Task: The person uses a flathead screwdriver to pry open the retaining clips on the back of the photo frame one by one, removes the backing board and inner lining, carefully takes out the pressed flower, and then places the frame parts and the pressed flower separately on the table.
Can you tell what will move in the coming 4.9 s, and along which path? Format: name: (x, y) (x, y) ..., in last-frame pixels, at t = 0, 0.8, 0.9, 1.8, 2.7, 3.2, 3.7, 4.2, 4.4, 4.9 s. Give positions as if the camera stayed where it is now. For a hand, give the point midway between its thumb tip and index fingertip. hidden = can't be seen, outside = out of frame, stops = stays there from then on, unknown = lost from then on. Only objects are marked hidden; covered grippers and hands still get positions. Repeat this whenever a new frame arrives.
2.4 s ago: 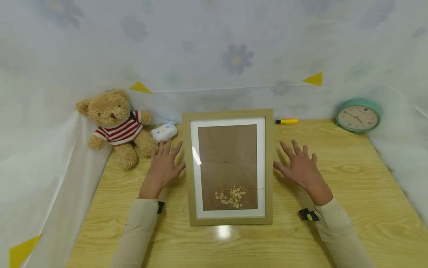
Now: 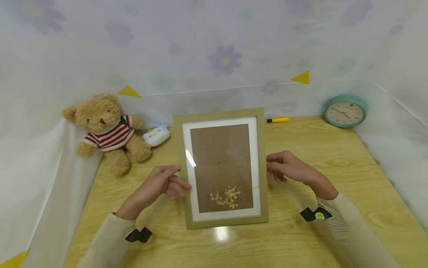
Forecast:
wooden photo frame: (222, 169) (221, 168) (221, 167) (223, 151) (227, 149) (228, 148) (234, 153) (232, 165) (232, 168) (233, 171)
left hand: (184, 169) (186, 173) (185, 173) (183, 163) (186, 160) (184, 160) (187, 162) (193, 159) (195, 161) (198, 167)
right hand: (268, 168) (267, 169) (268, 169) (269, 159) (278, 147) (279, 144) (273, 146) (268, 153) (266, 157) (265, 160)

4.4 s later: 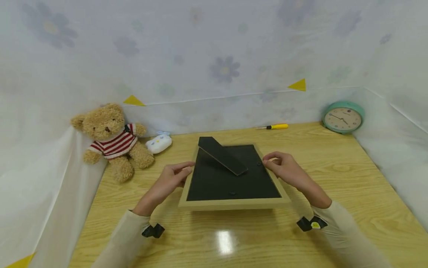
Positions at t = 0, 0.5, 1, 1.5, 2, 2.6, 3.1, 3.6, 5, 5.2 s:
yellow-handled flathead screwdriver: (273, 127) (273, 127) (273, 127) (273, 127) (273, 127) (273, 127) (273, 127) (268, 124) (225, 140) (220, 146)
left hand: (195, 166) (199, 172) (200, 178) (200, 182) (200, 183) (203, 181) (202, 184) (202, 184) (203, 161) (203, 160)
right hand: (265, 161) (265, 165) (264, 172) (264, 173) (264, 173) (274, 142) (279, 125) (279, 129) (239, 143) (233, 150)

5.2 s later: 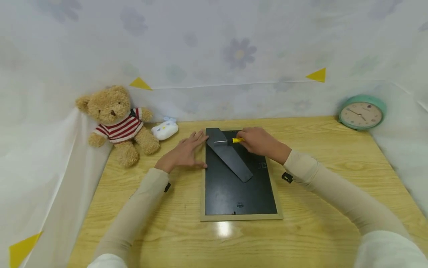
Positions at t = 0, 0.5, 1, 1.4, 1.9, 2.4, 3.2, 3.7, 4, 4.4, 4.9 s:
yellow-handled flathead screwdriver: (234, 141) (227, 145) (224, 147) (222, 150) (222, 150) (223, 148) (216, 139) (211, 138) (207, 139) (204, 140) (216, 139)
right hand: (242, 142) (235, 145) (231, 148) (229, 152) (228, 152) (228, 150) (220, 136) (215, 135) (211, 135) (206, 137) (219, 137)

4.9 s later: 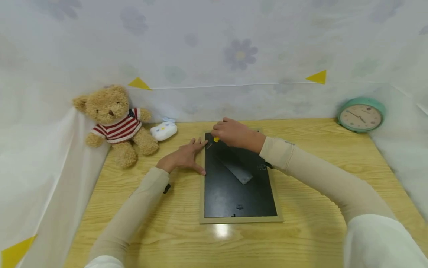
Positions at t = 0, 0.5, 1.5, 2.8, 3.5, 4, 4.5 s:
yellow-handled flathead screwdriver: (216, 140) (218, 139) (210, 140) (212, 139) (245, 125) (247, 128) (259, 128)
right hand: (219, 138) (222, 140) (214, 137) (216, 134) (248, 128) (250, 131) (261, 130)

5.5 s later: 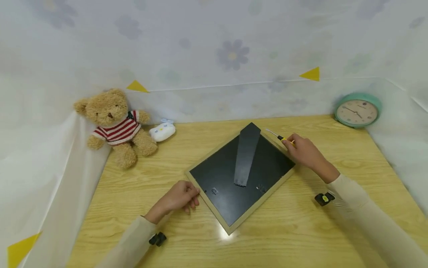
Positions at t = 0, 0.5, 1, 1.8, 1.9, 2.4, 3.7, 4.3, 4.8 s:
yellow-handled flathead screwdriver: (284, 140) (293, 147) (297, 153) (238, 153) (232, 154) (220, 163) (218, 163) stops
left hand: (201, 195) (200, 177) (199, 170) unknown
right hand: (287, 143) (296, 150) (299, 155) (243, 156) (236, 158) (224, 166) stops

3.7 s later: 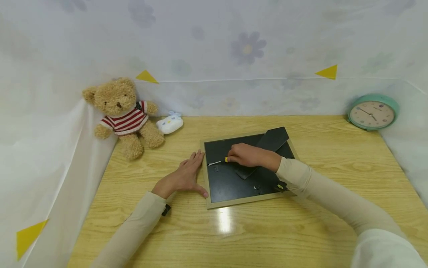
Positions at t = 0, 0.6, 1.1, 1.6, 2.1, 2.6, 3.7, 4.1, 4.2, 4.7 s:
yellow-handled flathead screwdriver: (226, 160) (224, 160) (224, 160) (222, 158) (215, 157) (209, 158) hidden hidden hidden hidden
right hand: (230, 162) (228, 162) (229, 162) (229, 157) (219, 152) (215, 154) (215, 158) (211, 162) (211, 162) (208, 164)

